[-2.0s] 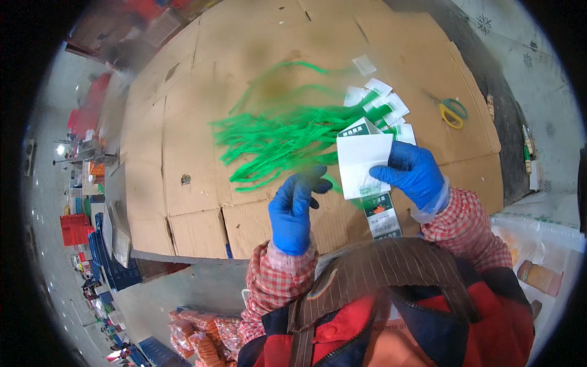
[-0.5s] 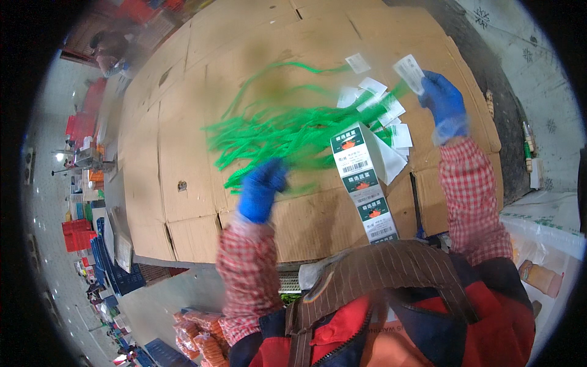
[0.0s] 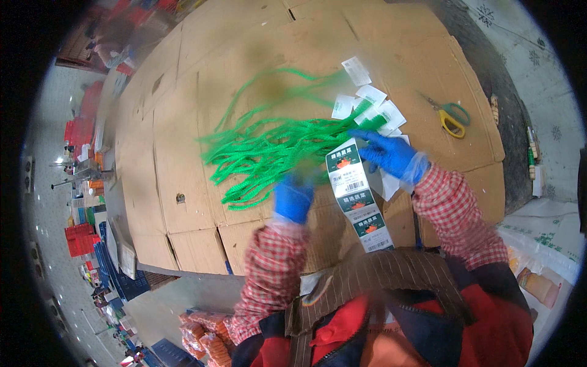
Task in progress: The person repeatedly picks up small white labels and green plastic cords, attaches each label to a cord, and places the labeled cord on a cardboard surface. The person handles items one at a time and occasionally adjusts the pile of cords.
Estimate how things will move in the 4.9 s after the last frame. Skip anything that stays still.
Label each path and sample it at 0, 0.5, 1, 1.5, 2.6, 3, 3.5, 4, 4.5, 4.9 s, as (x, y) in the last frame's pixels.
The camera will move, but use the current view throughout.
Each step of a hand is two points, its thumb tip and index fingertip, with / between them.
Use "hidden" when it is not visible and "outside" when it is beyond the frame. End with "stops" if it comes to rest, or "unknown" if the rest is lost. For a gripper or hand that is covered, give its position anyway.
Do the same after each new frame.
strip of printed sticker labels: (354, 193) (371, 251) (377, 275) (478, 223) (402, 200) (390, 196) (397, 204) (380, 243) (356, 255) (358, 247)
bundle of green mesh cords with white tags: (293, 147) (293, 147) (293, 147) (303, 149) (300, 178) stops
green mesh cord with white tag: (284, 95) (284, 95) (284, 95) (284, 95) (321, 101) (283, 101) stops
green mesh cord with white tag: hidden hidden hidden hidden hidden hidden (290, 142) (294, 163) (301, 183) (307, 186)
green and white barcode sticker: hidden (366, 225) (367, 239) (476, 185) (403, 191) (375, 178) (396, 181) (377, 223) (355, 237) (354, 232)
left hand: (315, 172)/(313, 166) (360, 236)/(357, 219) (364, 245)/(362, 234) (325, 159)/(320, 146) (326, 101)/(323, 95) (345, 173)/(350, 163) (253, 172)/(251, 158) (311, 205)/(312, 191) (332, 239)/(322, 207) (334, 240)/(327, 212)
right hand: (366, 148)/(356, 139) (378, 201)/(375, 193) (392, 255)/(393, 236) (484, 184)/(476, 173) (407, 182)/(399, 178) (384, 171)/(378, 155) (407, 175)/(389, 169) (384, 216)/(371, 205) (364, 230)/(366, 223) (362, 223)/(364, 215)

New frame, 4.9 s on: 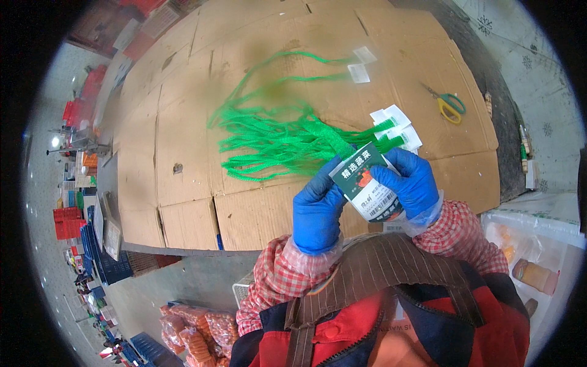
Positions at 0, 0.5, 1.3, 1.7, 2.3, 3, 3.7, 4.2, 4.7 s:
strip of printed sticker labels: (371, 190) (375, 191) (385, 166) (417, 140) (417, 140) (417, 140) (417, 140) (417, 140) (425, 179)
green mesh cord with white tag: (323, 131) (328, 134) (298, 120) (344, 142) (368, 169) (368, 180) (366, 143) (283, 61) (283, 61)
green and white barcode sticker: (365, 182) (368, 182) (298, 154) (372, 176) (371, 194) (378, 200) (417, 64) (348, 70) (348, 70)
green and white barcode sticker: hidden hidden (375, 151) (417, 132) (417, 132) (417, 132) (417, 132) (417, 132) hidden
left hand: (345, 187)/(339, 158) (351, 192)/(345, 160) (270, 140)/(271, 130) (335, 168)/(348, 159) (348, 190)/(358, 175) (363, 193)/(365, 162) (357, 180)/(362, 161) (290, 80)/(275, 54) (360, 164)/(368, 152)
right hand: (373, 173)/(374, 168) (371, 171)/(374, 167) (387, 151)/(391, 133) (385, 175)/(379, 157) (392, 179)/(377, 174) (399, 185)/(387, 189) (429, 71)/(423, 69) (421, 100)/(415, 85) (453, 172)/(453, 168)

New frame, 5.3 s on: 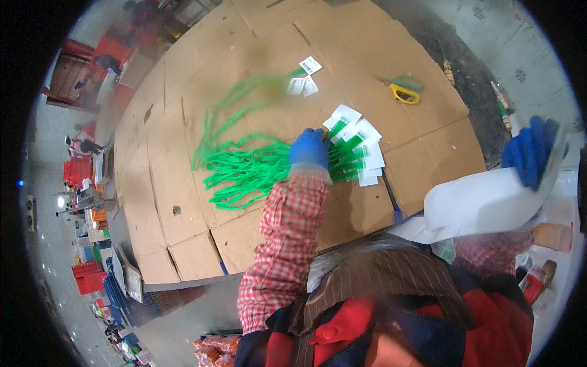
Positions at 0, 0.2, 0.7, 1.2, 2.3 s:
strip of printed sticker labels: (482, 202) (471, 205) (343, 185) (348, 180) (336, 188)
green mesh cord with white tag: (289, 147) (283, 143) (277, 143) (269, 144) (265, 144)
green and white barcode sticker: hidden hidden (340, 174) (352, 162) (337, 181)
left hand: (324, 138)/(321, 133) (313, 140)/(315, 136) (265, 178)/(249, 161) (292, 185)/(291, 172) (304, 183)/(298, 162)
right hand: (556, 147)/(541, 137) (512, 145)/(503, 125) (336, 164)/(327, 162) (350, 154)/(338, 149) (335, 165)/(338, 163)

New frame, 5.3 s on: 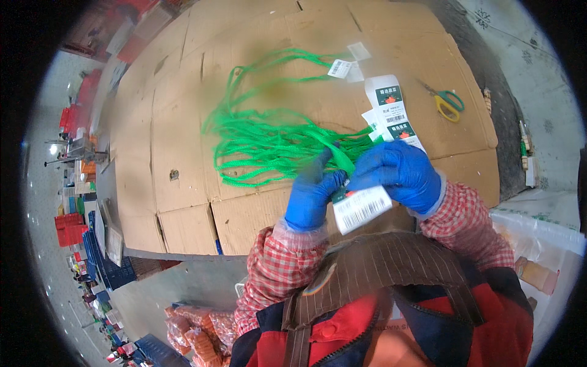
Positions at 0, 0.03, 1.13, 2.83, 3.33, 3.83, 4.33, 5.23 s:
strip of printed sticker labels: (393, 116) (393, 116) (393, 116) (393, 116) (393, 116) (408, 159) (449, 189) (406, 173)
green mesh cord with white tag: (326, 145) (328, 145) (363, 237) (238, 51) stops
green mesh cord with white tag: hidden hidden hidden hidden hidden hidden (311, 127) (334, 124)
green and white barcode sticker: (360, 206) (363, 196) (371, 194) (297, 13) stops
green and white barcode sticker: (392, 105) (392, 105) (392, 105) (392, 105) (392, 105) (399, 109) (461, 149) (392, 167)
left hand: (332, 172)/(331, 154) (335, 174)/(338, 160) (339, 197)/(352, 185) (417, 153)/(438, 136) (428, 198)/(453, 175) (356, 173)/(356, 150) (352, 135)/(351, 130) (359, 161)/(364, 149)
right hand: (373, 181)/(362, 164) (369, 187)/(359, 173) (389, 186)/(373, 187) (403, 111)/(376, 96) (356, 170)/(341, 145) (409, 99)/(408, 92) (459, 148)/(459, 128) (394, 145)/(383, 140)

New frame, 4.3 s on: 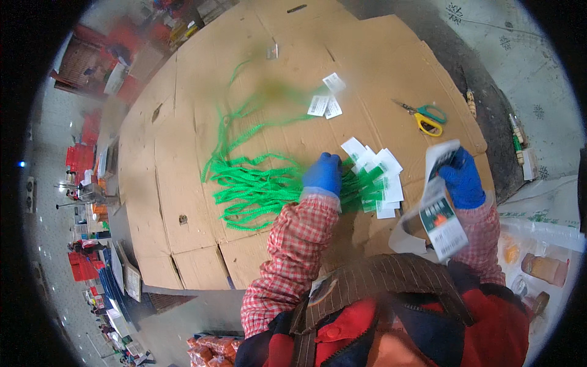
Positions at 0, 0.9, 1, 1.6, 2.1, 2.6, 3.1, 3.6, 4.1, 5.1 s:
strip of printed sticker labels: (438, 206) (390, 203) (392, 210) (420, 210) (334, 259) (331, 267) (344, 287) (357, 274) (377, 244) (367, 273)
green mesh cord with white tag: (298, 167) (313, 168) (312, 168) (288, 193) (286, 209) (310, 232) (306, 252) (320, 237) (281, 203) (301, 219)
green and white barcode sticker: (440, 170) (370, 203) (374, 201) (407, 187) (320, 260) (317, 277) (336, 305) (354, 282) (375, 246) (363, 274)
left hand: (338, 169)/(337, 164) (341, 199)/(346, 185) (345, 203)/(347, 187) (314, 235)/(307, 211) (302, 241)/(300, 222) (310, 281)/(312, 274) (322, 301)/(329, 288) (335, 279)/(336, 269) (302, 251)/(306, 232) (330, 266)/(330, 239)
right hand: (439, 168)/(438, 147) (370, 180)/(360, 177) (369, 187)/(359, 185) (411, 166)/(403, 158) (328, 255)/(323, 233) (333, 262)/(329, 246) (369, 280)/(353, 267) (373, 277)/(367, 268) (386, 250)/(384, 230) (369, 263)/(367, 252)

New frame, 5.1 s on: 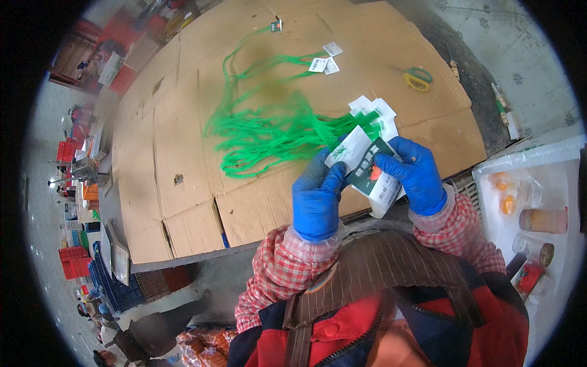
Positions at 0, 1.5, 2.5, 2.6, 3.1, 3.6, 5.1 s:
strip of printed sticker labels: (377, 176) (351, 179) (353, 162) stops
green mesh cord with white tag: (271, 83) (271, 83) (271, 83) (271, 83) (271, 83) (271, 83) (293, 90)
green mesh cord with white tag: (263, 64) (263, 64) (263, 64) (263, 64) (263, 64) (263, 64) (276, 54)
green mesh cord with white tag: (226, 66) (226, 66) (226, 66) (226, 66) (226, 66) (226, 66) (280, 47)
green mesh cord with white tag: (312, 119) (303, 119) (330, 151) (333, 164) (339, 182) (331, 157) (287, 62)
green and white barcode sticker: (275, 26) (275, 26) (275, 26) (275, 26) (275, 26) (275, 26) (295, 21)
green and white barcode sticker: (374, 172) (333, 145) (329, 121) (327, 131) (341, 160) (339, 131) (341, 49)
left hand: (341, 167)/(338, 144) (311, 138)/(309, 129) (301, 140)/(300, 129) (316, 145)/(314, 136) (309, 149)/(327, 147) (341, 165)/(335, 142) (287, 94)/(277, 55)
right hand: (379, 162)/(375, 154) (335, 170)/(341, 153) (343, 136)/(335, 120) (342, 142)/(333, 125) (366, 151)/(344, 146) (360, 127)/(349, 109) (358, 66)/(352, 61)

